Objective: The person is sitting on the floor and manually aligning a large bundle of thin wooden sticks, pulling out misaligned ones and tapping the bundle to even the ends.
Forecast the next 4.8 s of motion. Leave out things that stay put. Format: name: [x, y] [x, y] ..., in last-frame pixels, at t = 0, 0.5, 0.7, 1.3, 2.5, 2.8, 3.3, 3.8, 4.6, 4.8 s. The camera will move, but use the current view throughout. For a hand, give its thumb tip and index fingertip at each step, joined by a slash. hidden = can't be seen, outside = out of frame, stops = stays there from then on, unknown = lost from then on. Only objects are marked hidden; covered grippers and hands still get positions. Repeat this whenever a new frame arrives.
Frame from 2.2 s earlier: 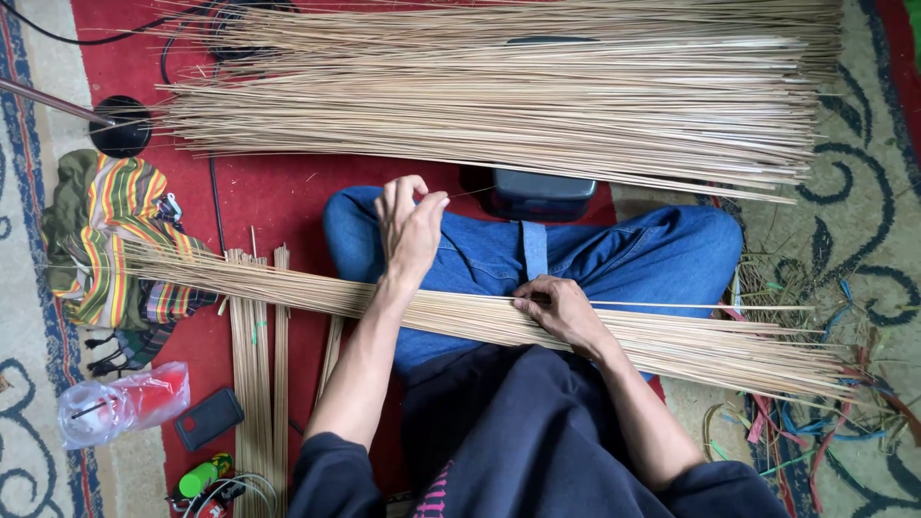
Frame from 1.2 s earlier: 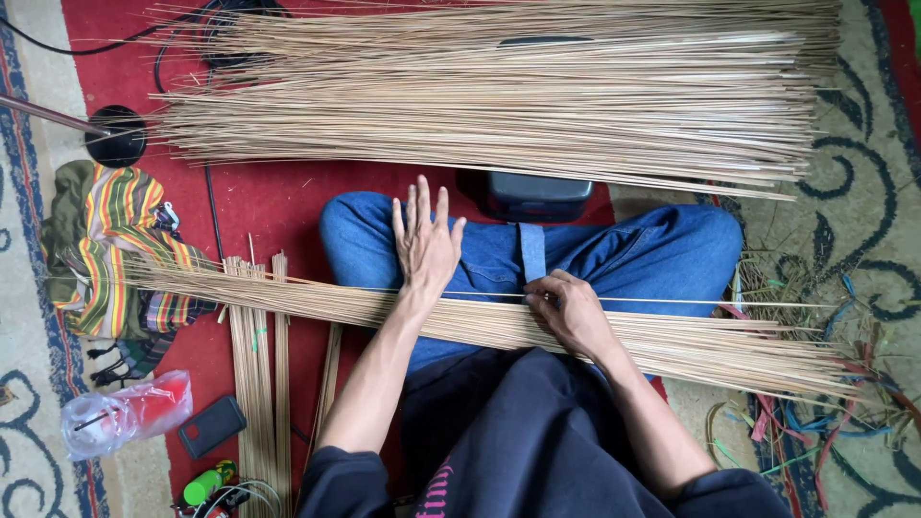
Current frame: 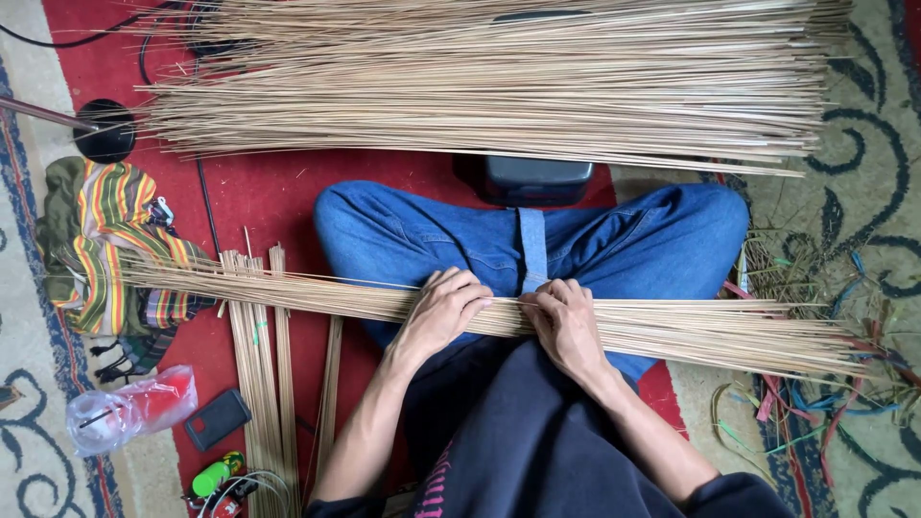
single thin wooden stick: hidden hidden hidden hidden [488, 236] [489, 256] [486, 284] hidden hidden hidden
left hand: [490, 303]/[491, 300] [468, 306]/[469, 295] [487, 276]/[473, 278] [501, 205]/[506, 160] [451, 238]/[459, 229] [447, 255]/[458, 250] [448, 290]/[462, 287] [452, 281]/[469, 270] [484, 199]/[496, 147] [484, 201]/[496, 151]
right hand: [522, 309]/[519, 302] [533, 315]/[538, 302] [553, 261]/[556, 251] [584, 183]/[583, 168] [603, 248]/[601, 248] [598, 270]/[592, 269] [596, 296]/[593, 294] [589, 295]/[579, 283] [561, 194]/[568, 157] [565, 196]/[569, 157]

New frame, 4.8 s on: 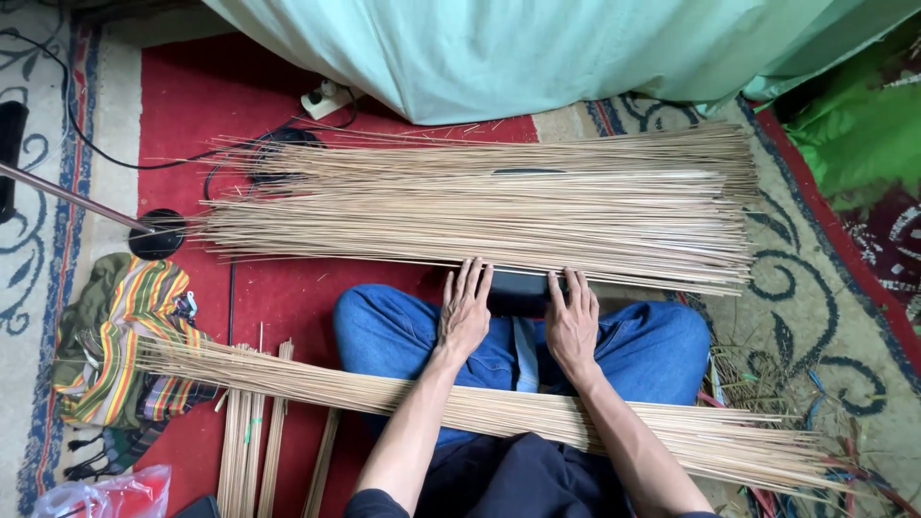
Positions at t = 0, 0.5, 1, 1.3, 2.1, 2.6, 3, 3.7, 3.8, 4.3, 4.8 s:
slim bundle of thin wooden sticks: [485, 411] [485, 411] [485, 411] [485, 411] [487, 401] [490, 396] [491, 400] [474, 387] [473, 382] [466, 358] [472, 352]
single thin wooden stick: [482, 266] [481, 282] [472, 288] [473, 321] [482, 379] hidden hidden hidden hidden hidden hidden
left hand: [482, 306]/[492, 265] [473, 295]/[484, 277] [481, 290]/[482, 285] [471, 322]/[477, 316] [470, 381]/[475, 379] [475, 417]/[488, 372] [479, 401]/[479, 387] [452, 389]/[449, 376] [448, 387]/[445, 376] [455, 360]/[453, 349] [468, 372]/[471, 329]
right hand: [549, 303]/[550, 271] [571, 302]/[559, 288] [576, 302]/[573, 301] [582, 337]/[583, 337] [619, 403]/[617, 402] [562, 433]/[532, 373] [560, 422]/[549, 388] [592, 401]/[583, 370] [596, 397]/[591, 369] [593, 384]/[593, 366] [548, 393]/[558, 330]

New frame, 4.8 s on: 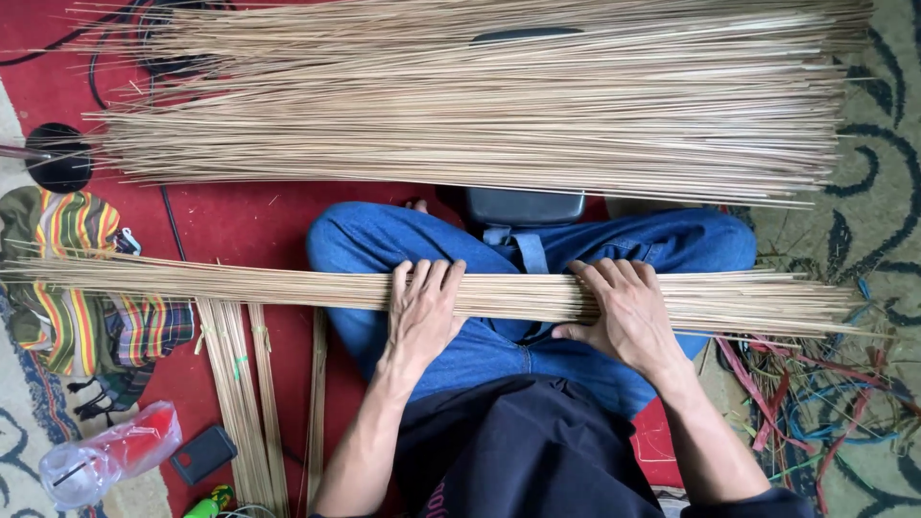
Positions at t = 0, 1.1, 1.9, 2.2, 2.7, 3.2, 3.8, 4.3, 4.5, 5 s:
slim bundle of thin wooden sticks: [463, 295] [449, 313] stops
single thin wooden stick: hidden [471, 200] [488, 230] [491, 274] [490, 287] hidden hidden hidden hidden hidden
left hand: [461, 310]/[461, 263] [469, 213]/[471, 196] [446, 228]/[440, 224] [446, 276]/[445, 272] [453, 293]/[448, 283] [501, 265]/[502, 251] [504, 259]/[503, 265] [415, 210]/[410, 215] [434, 213]/[413, 201] [475, 263]/[453, 246]
right hand: [555, 341]/[570, 265] [581, 212]/[587, 208] [640, 245]/[646, 243] [649, 282]/[650, 279] [640, 298]/[642, 292] [563, 267]/[559, 256] [561, 267]/[559, 259] stops

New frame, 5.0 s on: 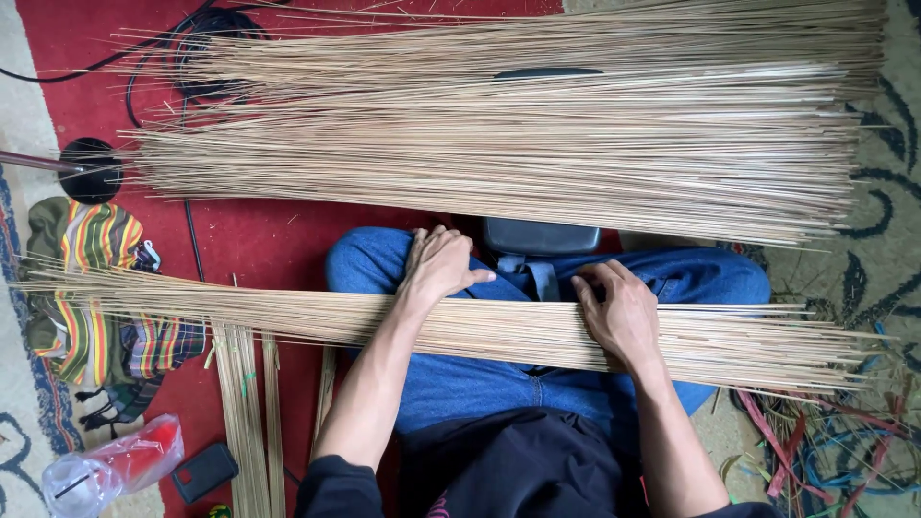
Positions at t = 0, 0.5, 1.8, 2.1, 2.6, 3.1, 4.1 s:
single thin wooden stick: hidden hidden [497, 228] [499, 231] [501, 228] [506, 227] [522, 278]
left hand: [486, 277]/[466, 259] [493, 256]/[479, 263] [466, 236]/[468, 221] [457, 230]/[461, 226] [464, 231]/[467, 217] [471, 226]/[466, 221] [429, 279]/[444, 273]
right hand: [575, 282]/[578, 278] [578, 281]/[581, 278] [598, 249]/[596, 237] [601, 245]/[599, 241] [601, 241]/[602, 240] [606, 234]/[609, 236] [658, 275]/[653, 273]

